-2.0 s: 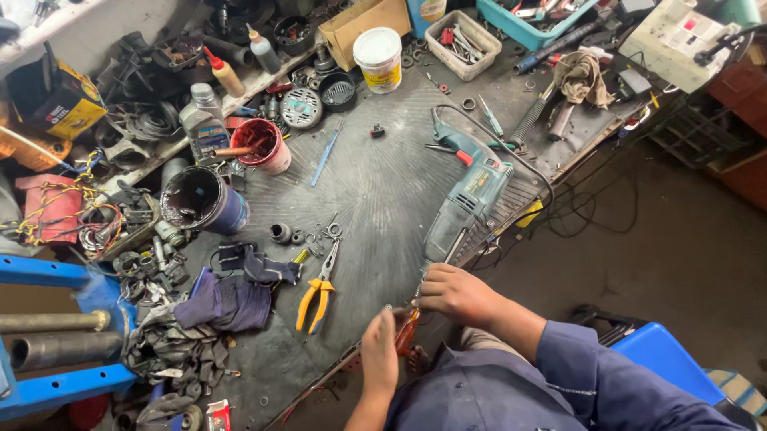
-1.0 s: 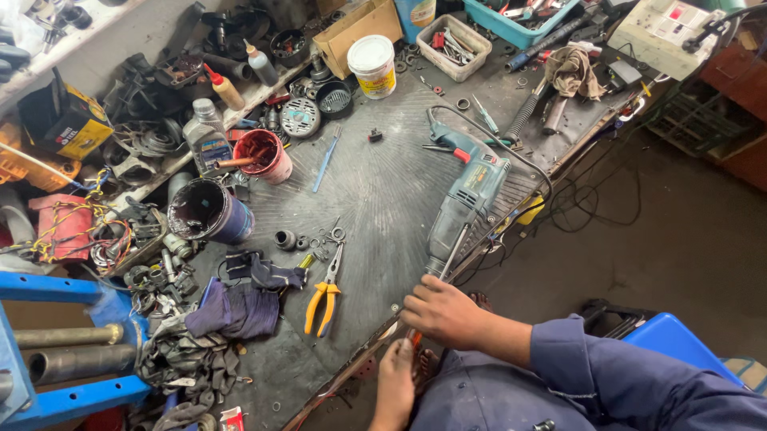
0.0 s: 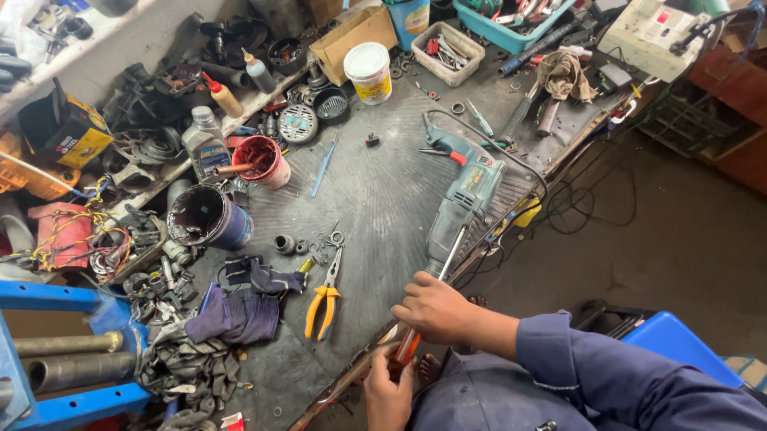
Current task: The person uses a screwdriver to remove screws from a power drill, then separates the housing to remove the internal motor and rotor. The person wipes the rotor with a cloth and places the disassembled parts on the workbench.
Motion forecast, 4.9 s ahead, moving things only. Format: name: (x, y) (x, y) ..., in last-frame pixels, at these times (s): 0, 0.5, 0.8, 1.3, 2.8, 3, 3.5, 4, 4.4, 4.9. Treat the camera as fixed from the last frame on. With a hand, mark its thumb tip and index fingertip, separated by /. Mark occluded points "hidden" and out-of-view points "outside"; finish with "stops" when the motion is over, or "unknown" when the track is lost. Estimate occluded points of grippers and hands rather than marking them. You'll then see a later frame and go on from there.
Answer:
orange-handled screwdriver: (429, 302) (427, 298) (432, 301) (431, 300) (394, 204) stops
dark grey drill gear housing: (447, 233) (447, 232) (448, 231) (444, 234) (449, 251) (448, 251) (443, 271) (442, 262) (449, 245) (451, 250)
left hand: (412, 356)/(399, 342) (417, 344)/(398, 339) (406, 324)/(420, 343) (433, 306)/(418, 312) (460, 289)/(420, 268) (423, 285)/(405, 268) (384, 286)/(382, 257) (420, 258)/(415, 251) (471, 273)/(425, 237) (464, 282)/(428, 235)
right hand: (414, 324)/(412, 317) (417, 319)/(417, 313) (437, 303)/(431, 295) (439, 298)/(422, 293) (488, 236)/(439, 206) (483, 253)/(426, 218) (478, 268)/(434, 248) (459, 271)/(427, 240) (501, 238)/(449, 194) (485, 242)/(448, 206)

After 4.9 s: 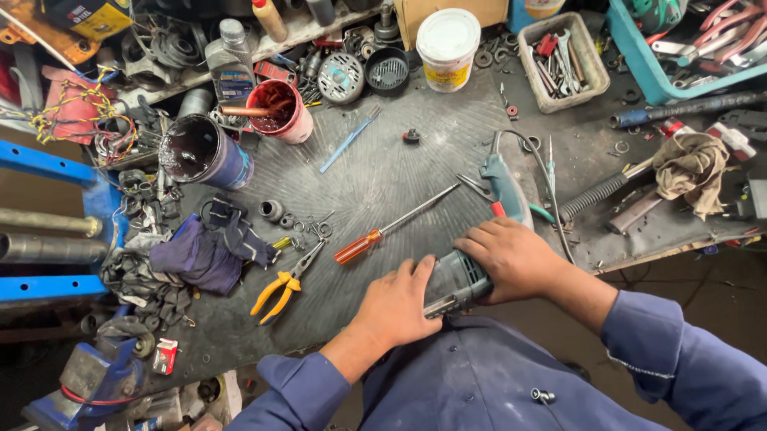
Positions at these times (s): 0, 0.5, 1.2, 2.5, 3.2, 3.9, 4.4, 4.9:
teal power drill body: (503, 233) (504, 231) (512, 236) (523, 264) (512, 265) stops
dark grey drill gear housing: (439, 287) (414, 288) (385, 291) (359, 282) stops
left hand: (436, 321)/(426, 257) (406, 323)/(403, 259) (384, 318)/(373, 265) (493, 295)/(486, 252) (489, 290)/(483, 248) (491, 290)/(481, 248) (491, 290)/(478, 245) (493, 292)/(491, 268)
right hand: (476, 300)/(459, 244) (477, 294)/(458, 237) (476, 280)/(486, 230) (482, 276)/(528, 244) (479, 284)/(521, 252) (479, 283)/(521, 251) (478, 280)/(524, 248) (480, 276)/(526, 247)

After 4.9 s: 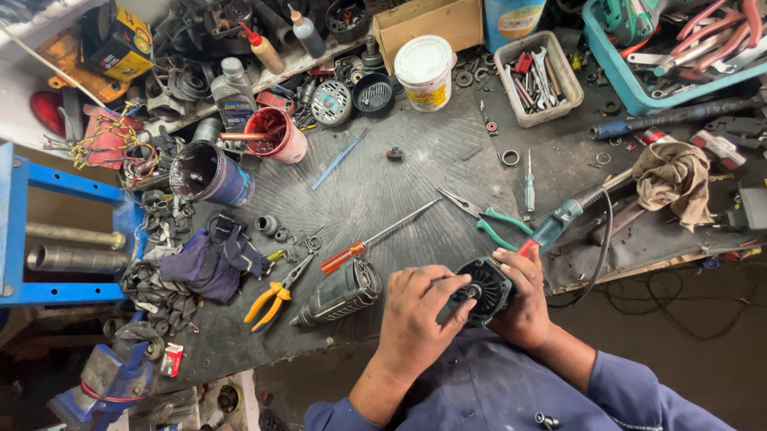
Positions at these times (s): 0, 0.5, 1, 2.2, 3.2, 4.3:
left hand: (470, 304)/(465, 279) (474, 298)/(464, 291) (489, 332)/(437, 260) (478, 311)/(446, 258) (486, 314)/(456, 258) (478, 315)/(450, 259)
right hand: (465, 288)/(501, 259) (466, 285)/(502, 258) (470, 289)/(509, 256) outside unknown

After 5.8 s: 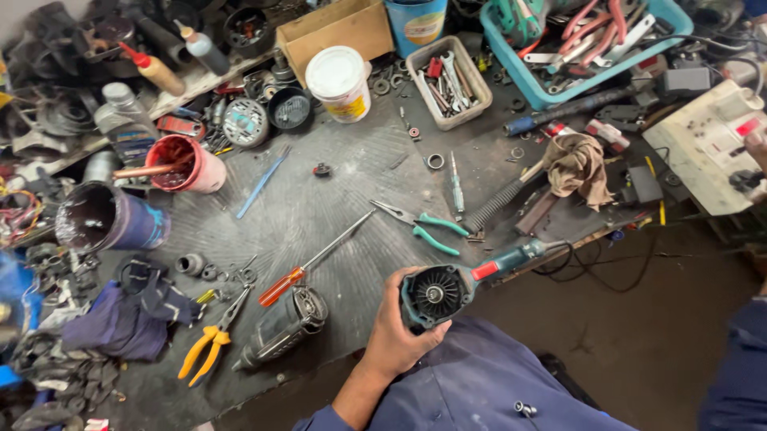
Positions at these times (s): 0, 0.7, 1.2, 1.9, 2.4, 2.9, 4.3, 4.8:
teal power drill body: (446, 290) (446, 291) (439, 255) (456, 206) stops
dark grey drill gear housing: (285, 327) (285, 327) (285, 327) (285, 327) (305, 315) (320, 333) (327, 315) (327, 314)
metal gear and piston assembly: hidden hidden hidden hidden hidden (369, 313) (364, 297) (373, 285)
left hand: (445, 323)/(413, 268) (449, 325)/(417, 266) (429, 260)/(411, 229) (423, 316)/(399, 242) (338, 326)/(304, 273) (345, 351)/(311, 302) (358, 338)/(335, 280) (257, 335)/(232, 314)
right hand: (715, 125)/(746, 107) (689, 201)/(729, 185) (463, 292)/(466, 242) (479, 242)/(511, 207) (383, 308)/(375, 261) (362, 332)/(357, 288) (388, 319)/(379, 256) (372, 322)/(349, 256)

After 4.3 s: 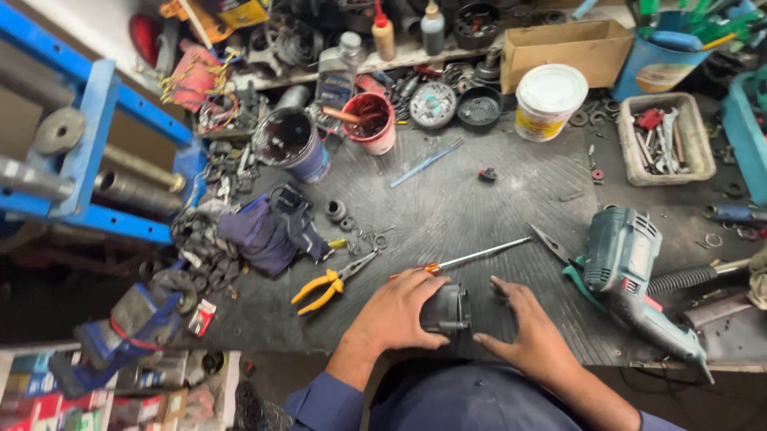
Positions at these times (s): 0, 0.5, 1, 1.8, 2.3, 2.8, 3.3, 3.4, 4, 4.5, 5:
dark grey drill gear housing: (429, 309) (424, 307) (421, 306) (418, 312) (418, 308) (418, 305) (448, 315) (441, 312) (432, 311) (450, 318) (434, 310)
yellow-handled pliers: (334, 280) (334, 281) (313, 286) (457, 293) (438, 291) (420, 289) (380, 291) (373, 291) (339, 292) stops
metal gear and piston assembly: (464, 309) (473, 301) (467, 303) (453, 299) (460, 299) (467, 298) (485, 302) (481, 303) (498, 316) (513, 326) (527, 322)
left hand: (442, 344)/(444, 280) (345, 295)/(334, 267) (311, 297)/(303, 275) (424, 292)/(427, 283) (435, 317)/(449, 288) (402, 316)/(422, 286) (436, 297)/(439, 288) (429, 301)/(431, 295) (344, 318)/(353, 285) (444, 347)/(443, 288) (431, 344)/(418, 282)
right hand: (477, 340)/(493, 277) (456, 336)/(461, 263) (449, 336)/(451, 267) (430, 334)/(441, 257) (428, 337)/(428, 269) (444, 332)/(444, 258) (465, 330)/(468, 269) (467, 331)/(469, 272) (490, 348)/(485, 278) (508, 354)/(505, 292) (552, 360)/(548, 296)

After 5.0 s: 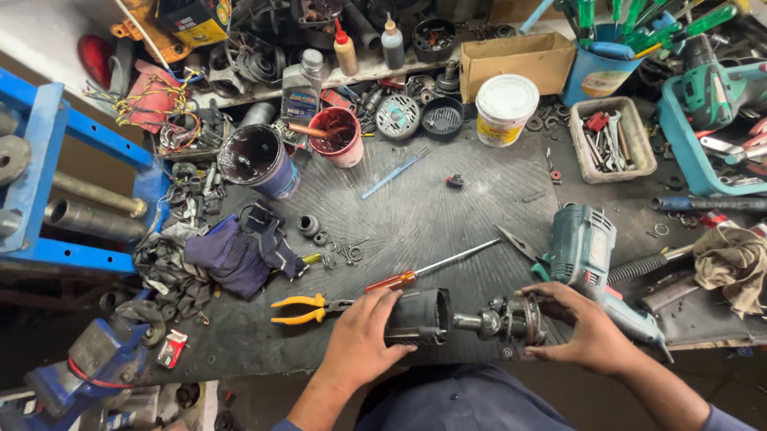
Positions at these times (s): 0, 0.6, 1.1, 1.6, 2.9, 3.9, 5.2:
dark grey drill gear housing: (413, 317) (399, 329) (412, 334) (401, 331) (344, 282) (349, 319) (229, 278)
metal gear and piston assembly: (503, 321) (523, 304) (511, 298) (514, 297) (486, 282) (477, 297) (464, 321)
left hand: (414, 351)/(397, 291) (407, 352)/(381, 298) (414, 360)/(396, 298) (395, 359)/(391, 296) (334, 321)/(327, 261) (349, 352)/(327, 291) (421, 311)/(413, 306)
right hand: (530, 356)/(521, 294) (554, 331)/(508, 295) (527, 325)/(503, 293) (512, 326)/(510, 296) (481, 315)/(521, 283) (496, 334)/(523, 282) (482, 355)/(484, 308)

